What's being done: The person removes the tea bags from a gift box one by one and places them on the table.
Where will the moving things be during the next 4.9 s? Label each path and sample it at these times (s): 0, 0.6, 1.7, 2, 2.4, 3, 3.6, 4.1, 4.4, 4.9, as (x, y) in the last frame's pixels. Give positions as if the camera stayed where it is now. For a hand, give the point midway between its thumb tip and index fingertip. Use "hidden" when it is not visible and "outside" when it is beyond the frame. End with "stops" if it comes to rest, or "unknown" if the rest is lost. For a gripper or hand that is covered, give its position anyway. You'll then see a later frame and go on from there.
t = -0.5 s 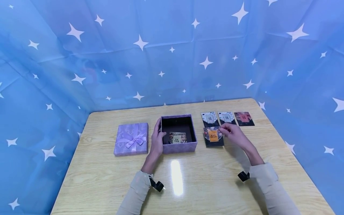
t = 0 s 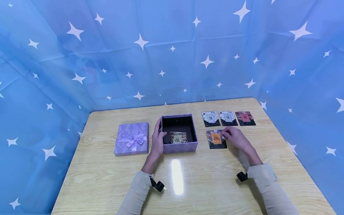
dark tea bag with pale green label: (178, 139) (178, 139) (178, 139) (178, 139) (178, 139) (174, 139) (175, 139) (179, 133) (183, 128) (198, 123)
right hand: (227, 134) (222, 127) (189, 125) (176, 134) (179, 137) (183, 138) (182, 140) (188, 131) (192, 125) (209, 119)

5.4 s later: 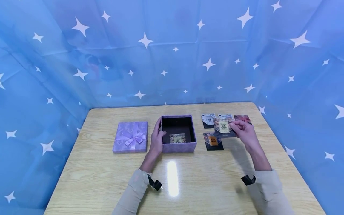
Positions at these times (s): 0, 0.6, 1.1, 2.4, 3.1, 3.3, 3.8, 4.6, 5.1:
dark tea bag with pale green label: (224, 127) (233, 138) (233, 140) stops
right hand: (235, 125) (244, 134) (243, 137) (202, 121) (181, 136) (181, 135) (181, 133) (181, 136) (185, 132)

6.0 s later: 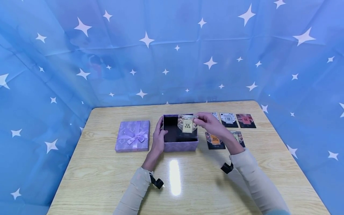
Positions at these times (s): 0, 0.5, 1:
dark tea bag with pale green label: (187, 126) (209, 125) (242, 130)
right hand: (200, 122) (221, 121) (253, 125)

